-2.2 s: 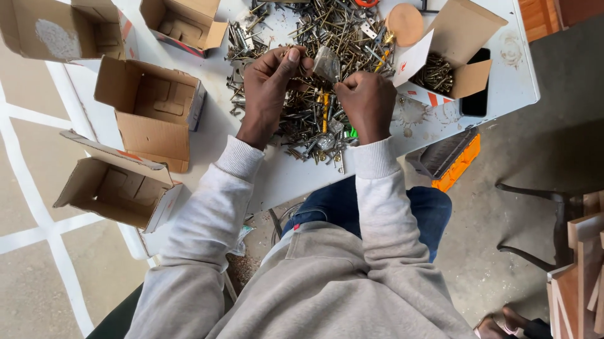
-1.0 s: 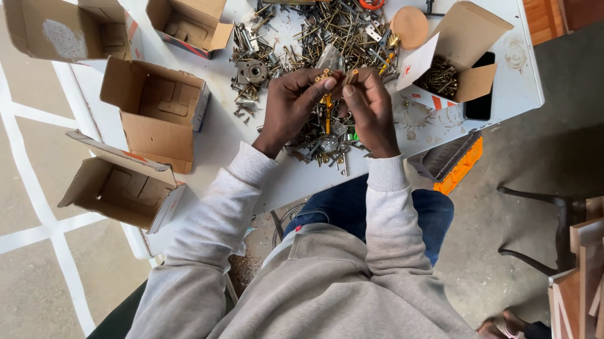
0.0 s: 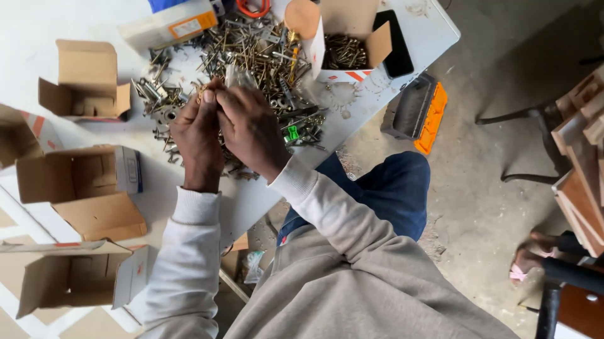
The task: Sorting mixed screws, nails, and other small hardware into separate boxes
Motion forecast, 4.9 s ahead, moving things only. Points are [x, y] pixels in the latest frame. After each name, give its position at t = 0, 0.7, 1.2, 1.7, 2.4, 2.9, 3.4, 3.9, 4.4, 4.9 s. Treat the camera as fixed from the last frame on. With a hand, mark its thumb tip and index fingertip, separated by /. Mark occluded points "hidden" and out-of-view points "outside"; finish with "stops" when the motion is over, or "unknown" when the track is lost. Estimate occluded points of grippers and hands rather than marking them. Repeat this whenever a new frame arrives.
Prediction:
bunch of brass screws: [204, 90] [346, 34] hidden hidden hidden hidden hidden hidden hidden hidden
small clear plastic piece: [240, 77] [240, 77] [240, 77] [240, 77] [240, 77] [240, 77] [240, 77] [240, 77] [240, 77] [240, 90]
left hand: [211, 92]/[213, 82] [225, 101]/[234, 100] [172, 89]/[190, 92] [172, 91]/[188, 92] [228, 101]/[224, 99] [206, 95]/[200, 98] [224, 100]/[219, 90] [233, 100]/[225, 91] [216, 94]/[214, 95] [215, 91]/[214, 94]
right hand: [220, 109]/[213, 94] [341, 47]/[342, 56] [298, 52]/[300, 64] [256, 70]/[253, 67] [244, 88]/[238, 81] [249, 61]/[251, 52] [247, 81]/[242, 74] [238, 100]/[224, 83] [258, 83]/[262, 72] [260, 95]/[260, 91]

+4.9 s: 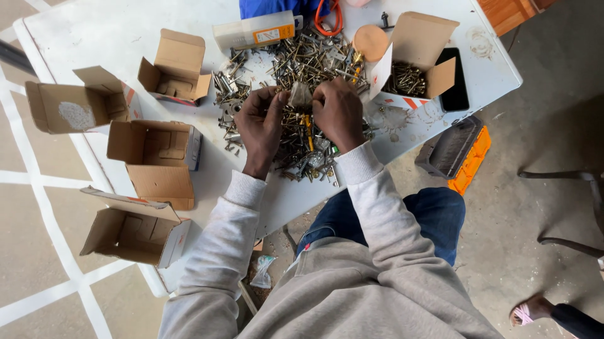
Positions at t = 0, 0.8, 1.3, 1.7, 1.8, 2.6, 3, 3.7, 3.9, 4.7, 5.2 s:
bunch of brass screws: [286, 91] [301, 100] [296, 97] [299, 99] [296, 99] [282, 90] [285, 90] [285, 91] [284, 90] [294, 94] [294, 96]
small clear plastic piece: [300, 95] hidden hidden hidden hidden [308, 112] [308, 112] [308, 112] [308, 112] hidden hidden
left hand: [285, 91]/[282, 93] [303, 101]/[300, 98] [299, 102]/[297, 101] [299, 103]/[299, 102] [297, 101]/[300, 101] [284, 93]/[283, 93] [286, 95]/[285, 95] [286, 92]/[285, 95] [285, 91]/[284, 95] [296, 94]/[293, 96] [295, 96]/[290, 97]
right hand: [316, 103]/[317, 99] [305, 106]/[302, 96] [306, 102]/[296, 81] [307, 103]/[301, 78] [315, 99]/[311, 78] [346, 95]/[340, 82] [336, 87]/[339, 80] [328, 96]/[325, 93] [317, 99]/[315, 95] [318, 100]/[307, 98] [309, 104]/[308, 94]

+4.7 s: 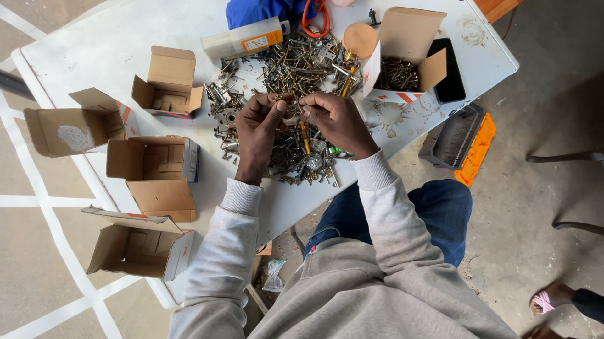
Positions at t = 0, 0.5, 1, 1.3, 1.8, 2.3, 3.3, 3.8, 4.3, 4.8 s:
bunch of brass screws: [282, 100] [284, 102] [287, 101] [282, 100] [281, 100] [286, 102] [298, 114] [295, 116] [290, 115] [300, 119]
left hand: [284, 100]/[281, 102] [284, 101]/[279, 103] [285, 102]/[281, 104] [280, 100]/[277, 103] [279, 100]/[276, 102] [284, 101]/[281, 103] [298, 116]/[292, 110] [297, 120]/[293, 114] [293, 118]/[289, 112] [303, 122]/[298, 116]
right hand: [307, 103]/[297, 102] [298, 108]/[297, 99] [296, 108]/[293, 100] [297, 114]/[299, 107] [307, 104]/[303, 98] [293, 110]/[294, 102] [305, 127]/[306, 121] [318, 109]/[320, 109] [307, 117]/[307, 114] [307, 121]/[305, 119]

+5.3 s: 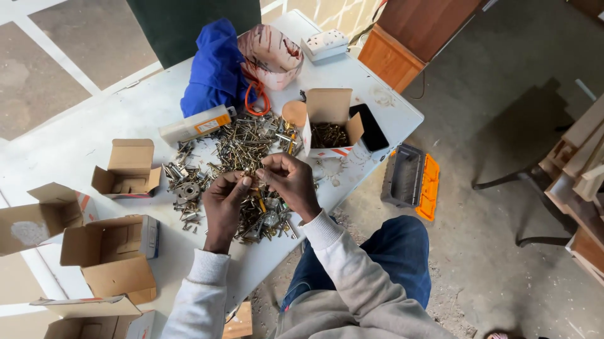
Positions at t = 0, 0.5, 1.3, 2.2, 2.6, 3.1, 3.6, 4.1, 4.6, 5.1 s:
bunch of brass screws: [248, 174] [247, 174] [245, 177] [236, 174] [236, 171] [229, 170] [225, 169] [229, 169] [222, 168] [212, 168]
left hand: [248, 177]/[247, 177] [246, 177]/[245, 175] [249, 180]/[243, 177] [242, 177]/[237, 177] [237, 174]/[242, 161] [233, 171]/[241, 165] [230, 171]/[236, 167] [232, 171]/[236, 164] [227, 169]/[228, 160] [215, 169]/[221, 166]
right hand: [257, 171]/[263, 162] [254, 175]/[254, 165] [251, 182]/[251, 173] [242, 178]/[238, 181] [240, 177]/[236, 181] [250, 169]/[251, 168] [273, 153]/[274, 154] [253, 162]/[249, 158] [237, 174]/[235, 174] [266, 152]/[258, 144]

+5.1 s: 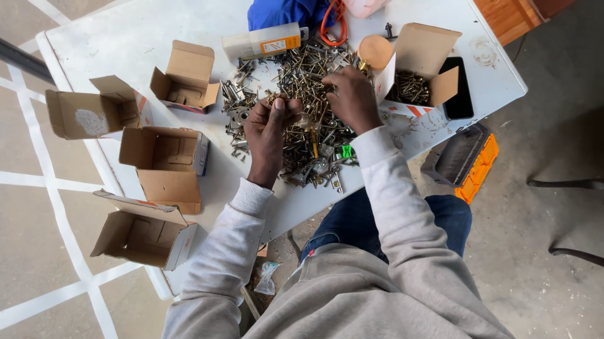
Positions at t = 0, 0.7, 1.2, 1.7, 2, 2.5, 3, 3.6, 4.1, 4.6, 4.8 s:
bunch of brass screws: [277, 98] [280, 97] [280, 97] [281, 98] [275, 96] [273, 96] [271, 95] [270, 96] [291, 103] [296, 107] [296, 107]
left hand: [279, 101]/[285, 98] [281, 100]/[287, 100] [281, 100]/[285, 103] [283, 101]/[288, 102] [276, 99]/[281, 101] [275, 98]/[279, 99] [271, 97]/[276, 101] [271, 97]/[276, 97] [296, 105]/[302, 100] [301, 110]/[307, 103] [302, 111]/[307, 103]
right hand: [331, 92]/[325, 80] [325, 99]/[322, 96] [430, 80]/[438, 57] [492, 70]/[513, 27] [426, 49]/[417, 42] [336, 79]/[336, 82] [322, 80]/[322, 77] [323, 111]/[324, 92] [313, 109]/[316, 104] [311, 114]/[311, 111] [307, 115]/[306, 112]

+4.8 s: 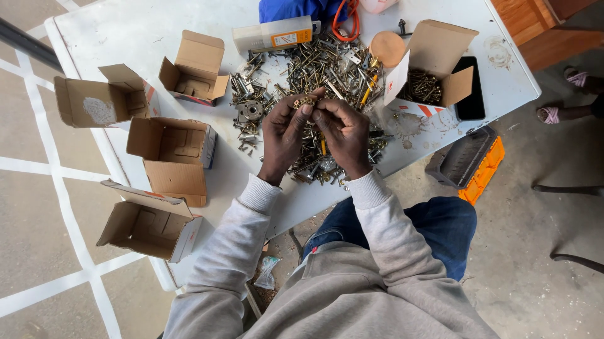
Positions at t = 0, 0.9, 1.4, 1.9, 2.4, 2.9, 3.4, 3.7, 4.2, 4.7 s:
bunch of brass screws: [305, 102] [303, 96] [283, 92] [277, 93] [266, 89] [275, 91] [294, 95] [295, 94] [297, 95] [309, 109]
left hand: [311, 106]/[317, 98] [305, 104]/[320, 90] [276, 89]/[295, 90] [275, 90]/[286, 101] [266, 88]/[277, 87] [279, 91]/[292, 89] [301, 96]/[317, 89] [301, 95]/[318, 89] [304, 97]/[320, 101] [309, 108]/[325, 107]
right hand: [316, 110]/[315, 107] [310, 106]/[307, 109] [352, 114]/[349, 100] [493, 73]/[500, 41] [327, 100]/[333, 105] [318, 109]/[319, 106] [311, 103]/[308, 101] [305, 103]/[297, 98] [310, 105]/[304, 88] [319, 127]/[306, 118]

